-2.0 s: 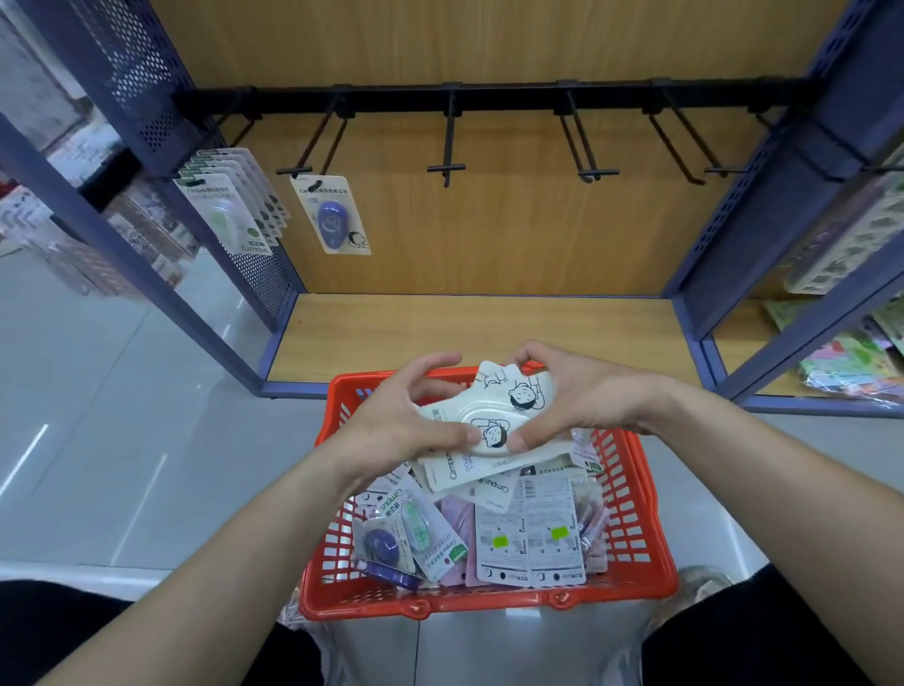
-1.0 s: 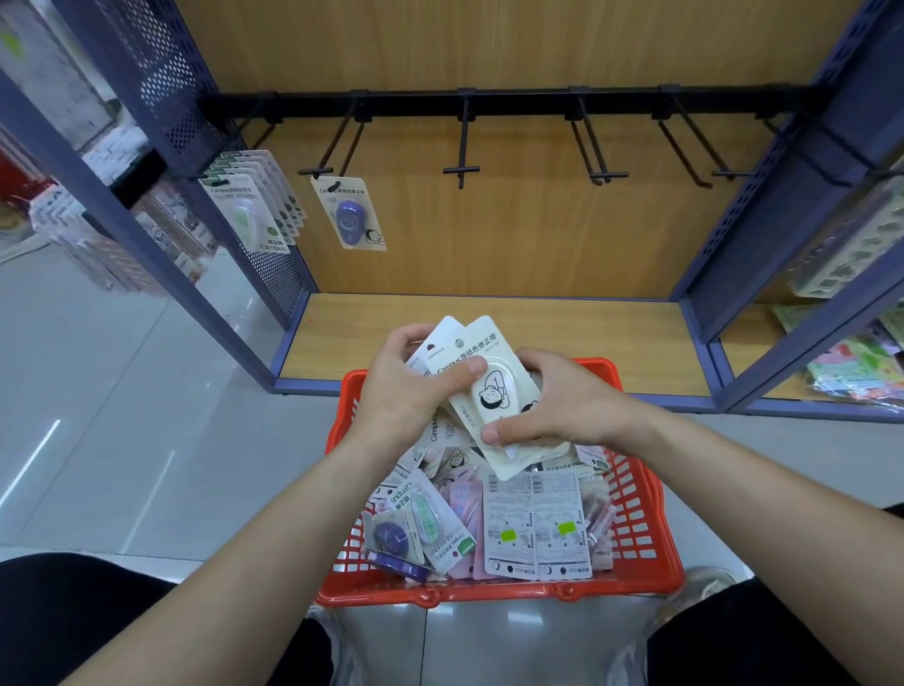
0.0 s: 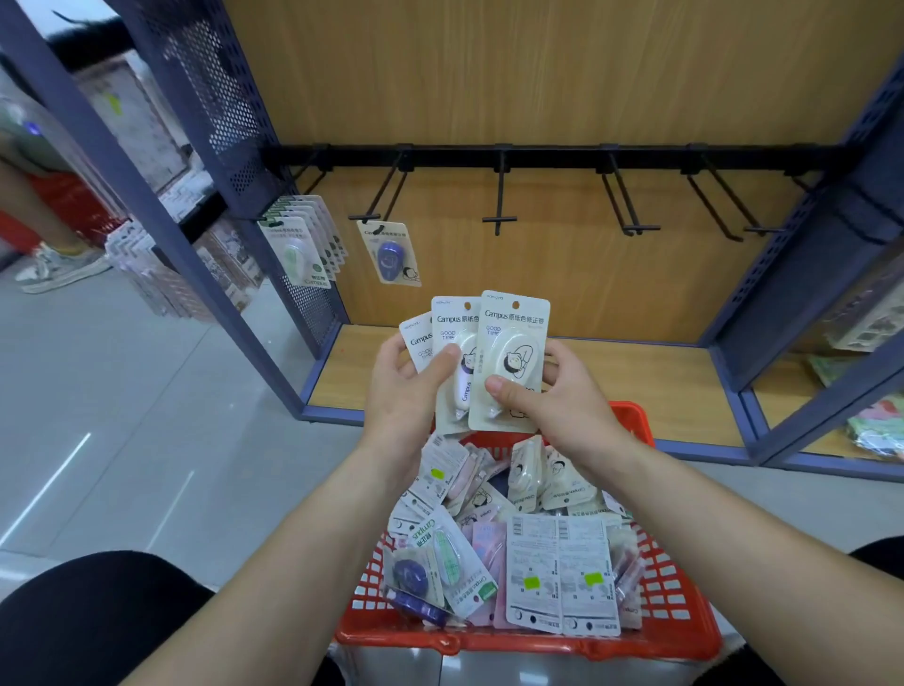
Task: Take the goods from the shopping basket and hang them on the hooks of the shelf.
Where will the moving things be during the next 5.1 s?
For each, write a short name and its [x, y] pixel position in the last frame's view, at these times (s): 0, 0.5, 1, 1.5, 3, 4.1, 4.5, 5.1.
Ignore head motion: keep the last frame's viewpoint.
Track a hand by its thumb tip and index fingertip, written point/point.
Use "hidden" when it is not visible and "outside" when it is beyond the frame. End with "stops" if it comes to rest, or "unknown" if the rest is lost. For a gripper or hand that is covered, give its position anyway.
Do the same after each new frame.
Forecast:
white correction tape pack: [510, 361] [509, 305] [499, 270] [499, 244] hidden hidden hidden hidden
white correction tape pack: [455, 361] [415, 316] [438, 299] [453, 287] [515, 243] hidden hidden hidden
white correction tape pack: [418, 344] [376, 307] [402, 296] [412, 292] [480, 270] [496, 253] stops
purple correction tape pack: [533, 571] [533, 571] [533, 571] [533, 571] [533, 571] [533, 571] [527, 562] [489, 523]
purple correction tape pack: [588, 574] [588, 574] [588, 574] [588, 574] [588, 574] [588, 574] [582, 565] [542, 514]
left hand: [457, 354]/[437, 334] [419, 332]/[404, 304] [435, 310]/[425, 287] [450, 298]/[437, 279] [479, 265]/[469, 244] [504, 496]/[482, 469] [536, 555]/[520, 507] [491, 477]/[489, 477]
right hand: [485, 386]/[509, 349] [510, 310]/[517, 290] [502, 275]/[510, 259] [462, 287]/[473, 295] [530, 286]/[540, 286] [585, 455]/[597, 450] [583, 542]/[594, 513] [550, 486]/[554, 497]

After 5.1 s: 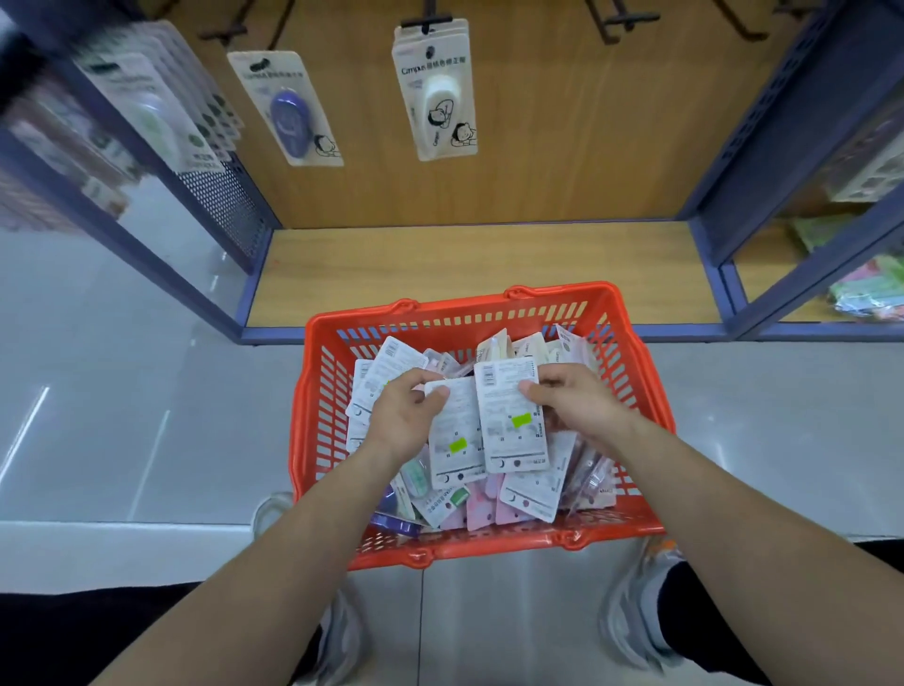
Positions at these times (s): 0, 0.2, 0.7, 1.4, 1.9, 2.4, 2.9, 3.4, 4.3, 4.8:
purple correction tape pack: [455, 431] [447, 429] [453, 418] [482, 403] [485, 383] [448, 391] [425, 378] [431, 392] [212, 222] [149, 179]
purple correction tape pack: [511, 414] [490, 426] [473, 399] hidden hidden hidden hidden hidden hidden [127, 185]
purple correction tape pack: [538, 481] [538, 481] [538, 481] [538, 481] [538, 481] [527, 466] [509, 407] [507, 430] [333, 176] [243, 121]
left hand: [450, 384]/[449, 385] [440, 379]/[444, 384] [463, 381]/[448, 373] [474, 383]/[451, 329] [482, 392]/[455, 363] [447, 403]/[428, 379] [429, 385]/[402, 368] [437, 405]/[416, 379] [218, 246]/[197, 211] [154, 200]/[119, 158]
right hand: [517, 386]/[522, 397] [491, 393]/[498, 406] [474, 400]/[472, 383] [488, 407]/[482, 379] [500, 367]/[526, 327] [536, 425]/[541, 413] [512, 453]/[517, 441] [485, 433]/[527, 418] [367, 170]/[370, 149] [276, 119]/[285, 98]

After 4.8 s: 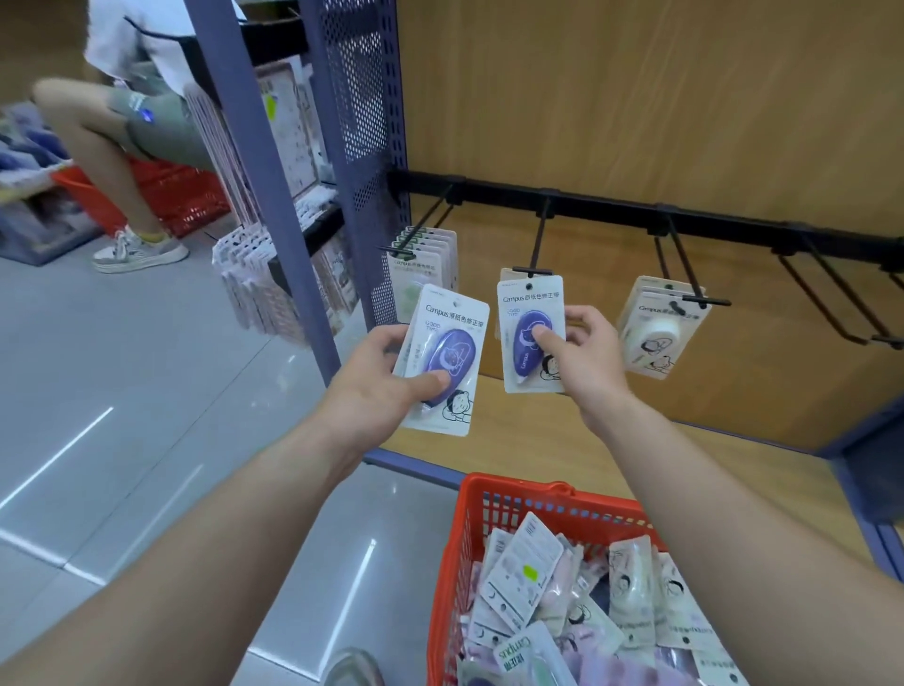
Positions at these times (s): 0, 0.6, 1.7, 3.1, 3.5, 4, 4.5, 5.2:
purple correction tape pack: [446, 359] [471, 354] [536, 290] hidden hidden hidden hidden hidden
purple correction tape pack: [411, 351] [430, 341] [488, 333] [520, 318] stops
purple correction tape pack: [533, 334] [525, 305] hidden hidden hidden hidden hidden hidden
white correction tape pack: [631, 587] [631, 587] [631, 587] [631, 587] [635, 574] [642, 595] [662, 611] [705, 631]
white correction tape pack: hidden hidden hidden [684, 597] [673, 593] [685, 603] [712, 618] [746, 634]
left hand: [449, 379]/[428, 337] [479, 371]/[446, 332] [481, 339]/[479, 306] [605, 592]/[575, 551] [635, 568]/[619, 557] [654, 590]/[623, 554] [685, 608]/[631, 553] [732, 647]/[701, 600]
right hand: [536, 325]/[551, 314] [492, 355]/[484, 362] [567, 342]/[588, 328] [711, 588]/[715, 570] [689, 570]/[697, 573] [674, 569]/[691, 564] [689, 607]/[689, 580] [733, 627]/[731, 599]

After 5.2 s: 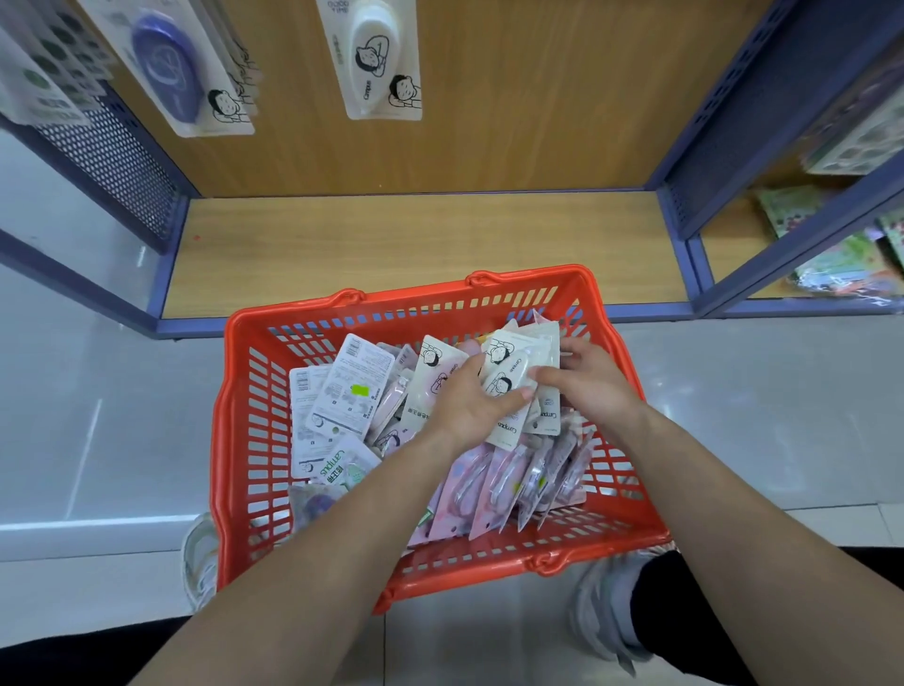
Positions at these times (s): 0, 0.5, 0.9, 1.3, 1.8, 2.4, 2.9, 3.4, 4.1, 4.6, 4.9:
white correction tape pack: [507, 385] [504, 382] [510, 371] [498, 322] [421, 282] [395, 320] [388, 266] [383, 108] [373, 28] outside outside
white correction tape pack: [542, 375] [542, 374] [548, 390] [533, 360] [488, 361] hidden hidden [301, 175] [268, 144] [325, 119] [396, 124]
white correction tape pack: hidden hidden [564, 364] [556, 370] hidden hidden hidden [230, 117] [172, 74] [236, 55] [320, 92]
left hand: [529, 390]/[503, 360] [507, 381]/[504, 359] [513, 374]/[493, 350] [510, 326]/[491, 272] [443, 333]/[424, 276] [394, 338]/[348, 248] [392, 218]/[274, 152] [353, 176]/[301, 78] [252, 129]/[211, 70] [307, 108]/[266, 52] [334, 90]/[329, 55]
right hand: [531, 373]/[530, 349] [525, 371]/[526, 349] [535, 356]/[527, 341] [494, 305]/[514, 275] [453, 242]/[458, 209] [444, 363]/[463, 294] [376, 288]/[403, 234] [384, 121]/[387, 126] [395, 55]/[404, 51] [339, 94]/[351, 103] [395, 103]/[402, 95]

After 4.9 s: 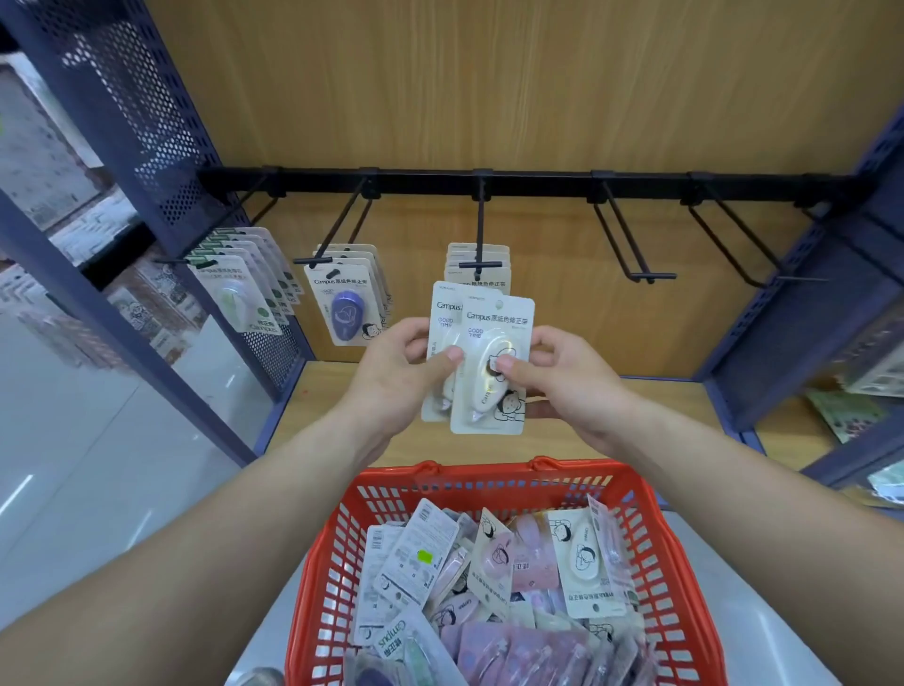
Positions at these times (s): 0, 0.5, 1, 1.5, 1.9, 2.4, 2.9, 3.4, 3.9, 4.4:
white correction tape pack: [492, 365] [525, 363] [490, 331] [481, 321] stops
white correction tape pack: [445, 347] [464, 327] [450, 309] [450, 309] hidden hidden hidden hidden hidden hidden
pale pink correction tape pack: [613, 549] [613, 549] [613, 549] [613, 549] [613, 549] [613, 549] [613, 549] [590, 548] [593, 562] [601, 565]
cartoon-print correction tape pack: [492, 562] [492, 562] [492, 562] [492, 562] [492, 562] [491, 562] [489, 537] [493, 535] hidden hidden
cream-carded white correction tape: [583, 562] [583, 562] [583, 562] [583, 562] [583, 562] [583, 562] [583, 562] [583, 562] [556, 537] [555, 541]
left hand: [457, 352]/[456, 330] [452, 320]/[455, 299] [434, 303]/[419, 294] [422, 355]/[418, 339] [445, 414]/[440, 400] [486, 568]/[460, 526] [486, 556]/[476, 536] [497, 542]/[493, 522] [539, 574]/[530, 542] [537, 554]/[524, 506]
right hand: [495, 360]/[499, 353] [524, 357]/[531, 347] [492, 326]/[501, 322] [478, 314]/[491, 320] [486, 375]/[509, 367] [545, 567]/[548, 557] [537, 537]/[540, 537] [595, 522]/[596, 523] [595, 546]/[594, 539] [606, 556]/[604, 545]

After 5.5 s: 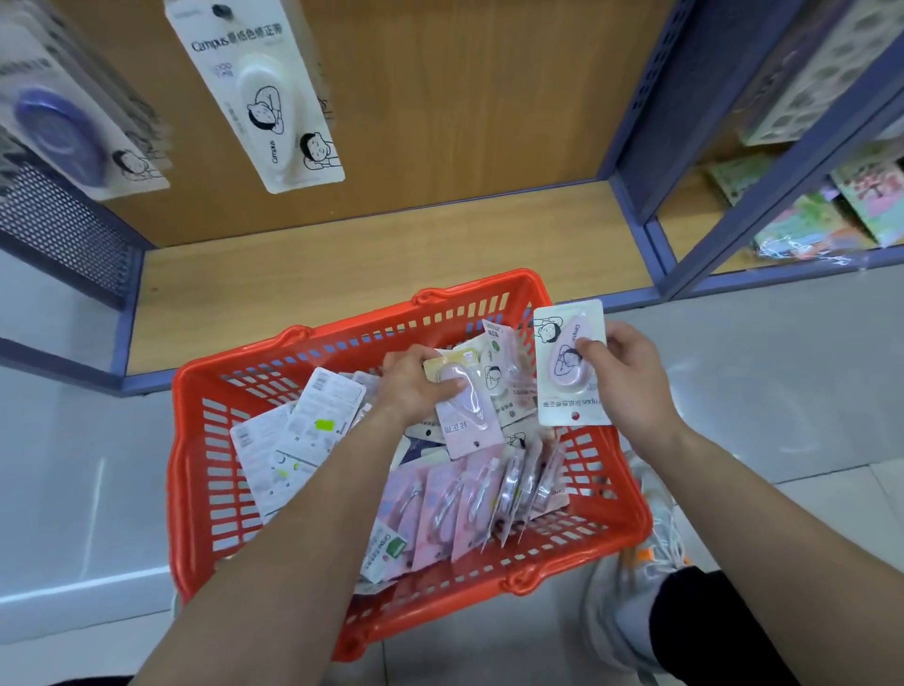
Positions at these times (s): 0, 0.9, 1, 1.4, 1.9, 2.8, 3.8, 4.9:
pale pink correction tape pack: [571, 362] [497, 354] [480, 335] [377, 355] [277, 321] [480, 131] [461, 32] [461, 32]
pink and yellow carded correction tape: [465, 403] [402, 342] [358, 352] [177, 417] [130, 356] [211, 270] [308, 195] [641, 83]
cartoon-print correction tape pack: hidden [397, 405] [358, 427] hidden hidden hidden [345, 282] [484, 160]
cream-carded white correction tape: [494, 379] [522, 419] [517, 405] [509, 412] [488, 391] stops
left hand: [468, 383]/[441, 360] [407, 319]/[373, 280] [372, 320]/[334, 274] [213, 334]/[158, 297] [187, 301]/[126, 278] [216, 244]/[138, 185] [336, 213]/[254, 203] [474, 182]/[452, 147]
right hand: [584, 338]/[576, 337] [508, 320]/[485, 323] [491, 298]/[472, 304] [403, 284]/[362, 249] [301, 329]/[341, 290] [494, 99]/[507, 63] [399, 201]/[413, 187] [648, 98]/[637, 82]

